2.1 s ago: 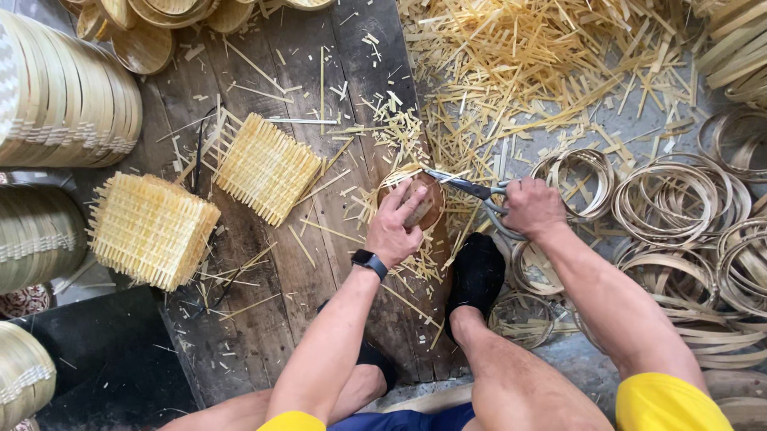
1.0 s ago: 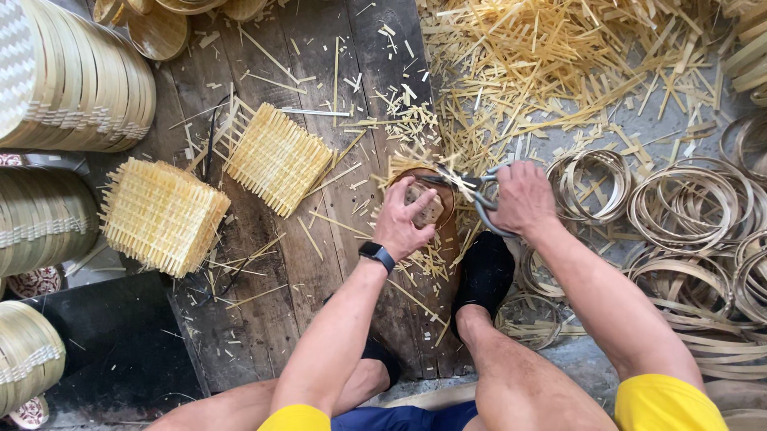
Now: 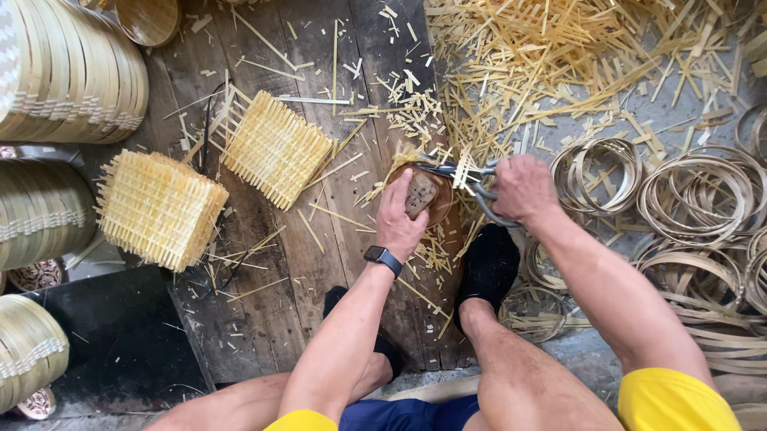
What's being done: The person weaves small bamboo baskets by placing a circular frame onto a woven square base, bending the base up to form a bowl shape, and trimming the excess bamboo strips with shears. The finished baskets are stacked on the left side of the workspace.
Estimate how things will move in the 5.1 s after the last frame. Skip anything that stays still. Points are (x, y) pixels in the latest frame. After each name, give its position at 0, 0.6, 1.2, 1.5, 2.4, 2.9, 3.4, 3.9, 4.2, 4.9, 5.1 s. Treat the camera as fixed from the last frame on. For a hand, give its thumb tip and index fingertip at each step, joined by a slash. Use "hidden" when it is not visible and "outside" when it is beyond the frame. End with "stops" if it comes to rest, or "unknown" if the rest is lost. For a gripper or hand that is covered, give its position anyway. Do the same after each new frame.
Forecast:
metal shears: (467, 176) (479, 181) (470, 177) (487, 172) (500, 130) stops
round wooden mold with block handle: (418, 194) (415, 197) (416, 198) (417, 194) (431, 204) (425, 203) (447, 207) (461, 216) (447, 219) (408, 203) (409, 202)
small round woven basket: (418, 192) (415, 195) (416, 197) (417, 194) (431, 207) (425, 205) (433, 193) (351, 83) hidden hidden hidden
woven bamboo basket base: (276, 150) (276, 150) (276, 150) (276, 150) (276, 150) (276, 150) (276, 150) (276, 150) (276, 150) (270, 139) (260, 137)
left hand: (421, 212)/(408, 170) (435, 216)/(427, 174) (418, 223)/(440, 203) (416, 225)/(434, 193) (406, 178)/(409, 178) (403, 216)/(412, 215) (426, 194)/(425, 182) (309, 96)/(329, 97) (389, 149)/(395, 168) (292, 180)/(275, 161) (274, 175)/(272, 162)
right hand: (500, 185)/(511, 177) (500, 190)/(519, 181) (497, 190)/(515, 179) (510, 184)/(527, 179) (458, 191)/(459, 198) (450, 209)/(452, 213) (435, 218)/(455, 198) (472, 219)/(464, 207) (460, 221)/(451, 203) (436, 207)/(432, 198) (442, 208)/(437, 211)

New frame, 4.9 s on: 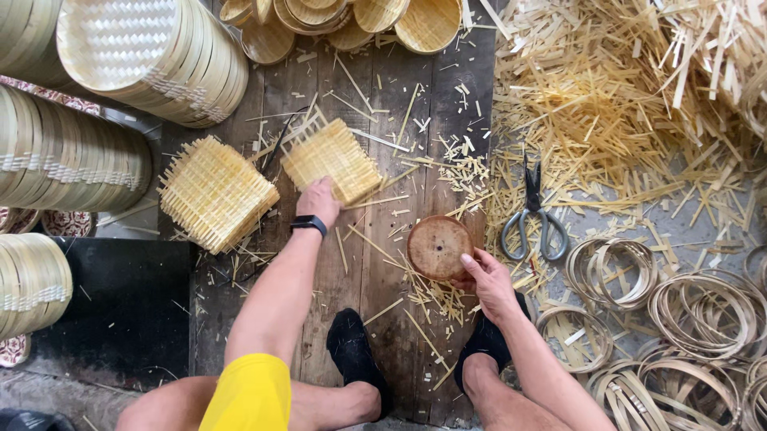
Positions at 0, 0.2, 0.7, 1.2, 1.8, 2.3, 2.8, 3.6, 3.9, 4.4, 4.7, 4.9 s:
woven bamboo basket base: (331, 162) (325, 157) (439, 239) (442, 248) stops
bamboo ring frame: hidden hidden hidden hidden (624, 270) (649, 267) (585, 295) (511, 330) (496, 325) (486, 284) (497, 296) (488, 285)
left hand: (340, 200)/(330, 180) (327, 192)/(328, 181) (428, 284)/(435, 282) (414, 248)/(408, 239) (413, 246)/(388, 225) (410, 222)/(390, 203) (538, 268)/(549, 274) (491, 243)/(498, 281) (460, 229)/(463, 278) (451, 231)/(458, 250) (451, 234)/(461, 255) (425, 224)/(450, 244)
right hand: (466, 258)/(461, 250) (470, 260)/(463, 263) (490, 250)/(480, 246) (473, 260)/(477, 259) (598, 270)/(610, 268) (615, 280)/(614, 279) (591, 328)/(597, 327) (511, 298)/(506, 285) (490, 288)/(479, 271) (557, 262)/(537, 282) (568, 265)/(554, 296) (566, 257)/(545, 288)

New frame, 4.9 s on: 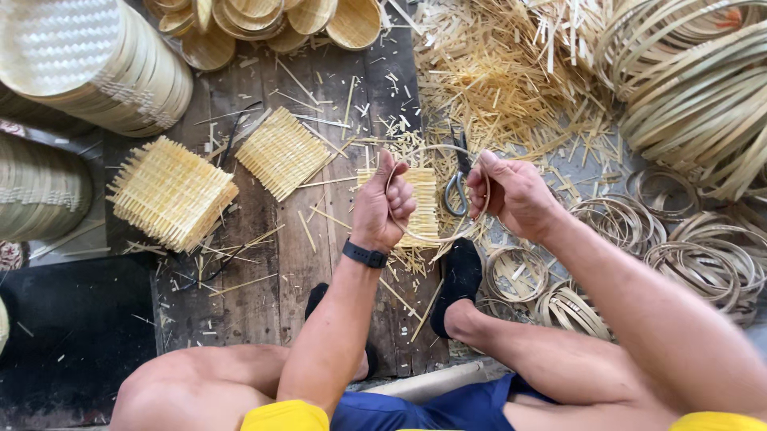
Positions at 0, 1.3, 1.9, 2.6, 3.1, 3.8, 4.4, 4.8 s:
bamboo ring frame: (437, 194) (421, 219) (421, 220) (404, 200) (398, 212) stops
left hand: (380, 155)/(403, 170) (397, 173)/(388, 191) (397, 180)/(403, 195) (361, 183)/(375, 189) (371, 209)/(365, 203) stops
right hand: (488, 156)/(479, 184) (444, 174)/(460, 200) (452, 174)/(466, 199) (436, 188)/(438, 184) (426, 204)/(428, 200) (425, 199)/(428, 197) stops

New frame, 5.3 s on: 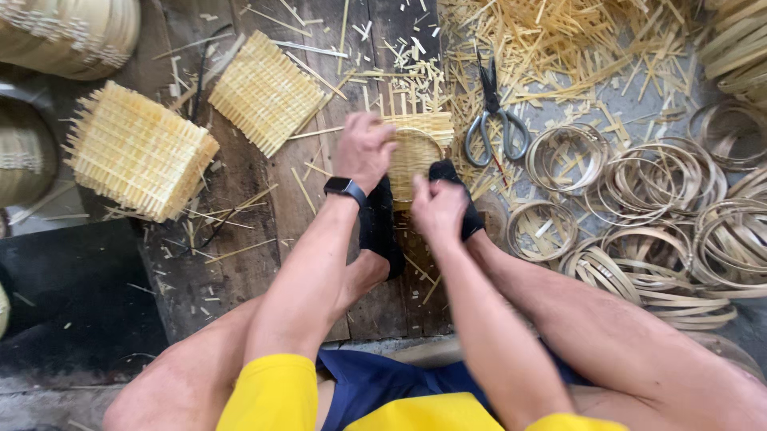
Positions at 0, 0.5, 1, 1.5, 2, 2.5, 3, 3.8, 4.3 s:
metal shears: (491, 104) (491, 104) (491, 104) (491, 104) (491, 104) (491, 104) (493, 105) (485, 167) (476, 156)
round wooden mold with block handle: hidden hidden hidden hidden hidden (420, 175) (414, 172) (424, 160) (430, 161)
woven bamboo basket base: (411, 159) (416, 160) (415, 162) (413, 161) (411, 161) (423, 176) (418, 169) (428, 155) (433, 157)
bamboo ring frame: (411, 165) (413, 167) (413, 167) (411, 166) (410, 165) (420, 179) (414, 172) (424, 160) (430, 161)
left hand: (392, 144)/(391, 131) (414, 130)/(412, 125) (411, 126)/(408, 126) (409, 124)/(404, 125) (404, 119)/(402, 128) (415, 204)/(426, 200) (433, 184)/(409, 152) (436, 182)/(417, 134) (428, 186)/(434, 135)
right hand: (421, 180)/(417, 197) (404, 198)/(403, 214) (402, 196)/(406, 207) (429, 133)/(439, 155) (455, 117)/(461, 124) (513, 179)/(519, 176) (485, 153)/(516, 132) (489, 187)/(511, 167) (491, 170)/(515, 160)

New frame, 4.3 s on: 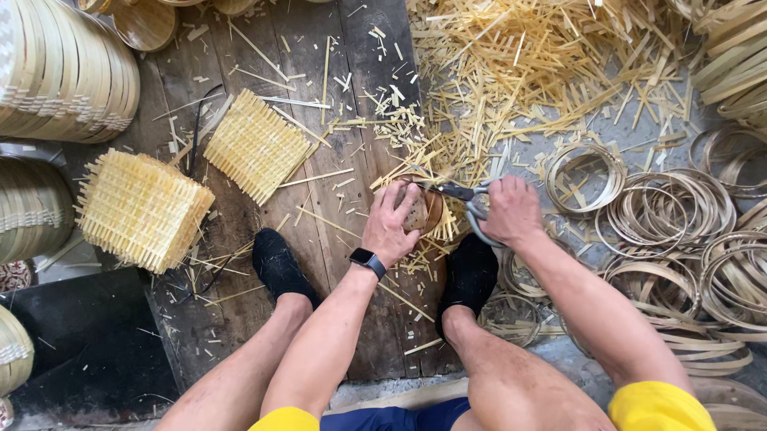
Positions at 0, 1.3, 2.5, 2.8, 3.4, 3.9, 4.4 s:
left hand: (413, 231)/(413, 183) (429, 221)/(384, 193) (409, 229)/(401, 191) (408, 230)/(413, 194) (415, 231)/(419, 206) (414, 240)/(421, 220) (415, 245)/(422, 231)

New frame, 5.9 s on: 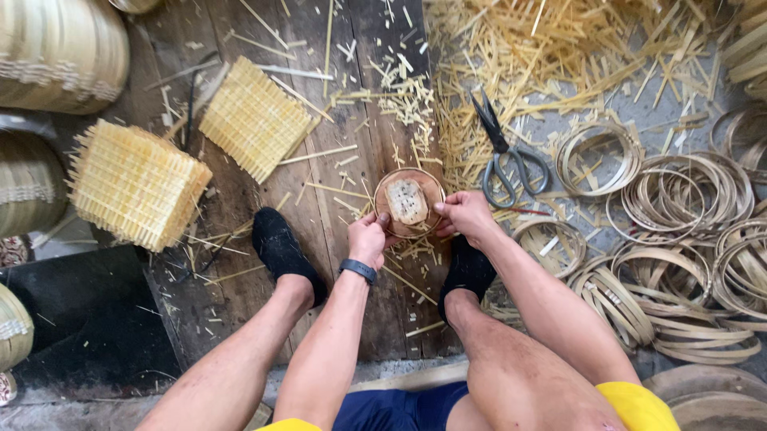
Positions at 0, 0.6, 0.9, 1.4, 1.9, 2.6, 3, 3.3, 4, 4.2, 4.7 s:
round wooden mold with block handle: (409, 202) (430, 203) (447, 210) (433, 203) (407, 196) (404, 191) hidden hidden hidden hidden hidden
woven bamboo basket base: (409, 204) (418, 184) (373, 179) hidden hidden hidden hidden hidden hidden hidden hidden
bamboo ring frame: (409, 204) (418, 184) (373, 179) hidden hidden hidden hidden hidden hidden hidden hidden
woven bamboo square mat: (255, 119) (255, 119) (255, 119) (255, 119) (255, 119) (244, 121) (404, 197) (404, 190) stops
left hand: (385, 213)/(392, 210) (403, 182)/(408, 169) (355, 130)/(355, 154) (403, 157)/(402, 177) (326, 158)/(303, 133) (230, 152)/(227, 147) (390, 233)/(387, 218) (369, 194)/(362, 186) (398, 228)/(411, 197) stops
right hand: (435, 203)/(438, 207) (420, 213)/(429, 207) (453, 216)/(443, 209) (444, 215)/(433, 199) (428, 196)/(426, 184) (446, 190)/(443, 183) (436, 193)/(439, 185) (435, 190)/(452, 175) (432, 191)/(453, 174) (431, 190)/(451, 174) (555, 188)/(573, 179)

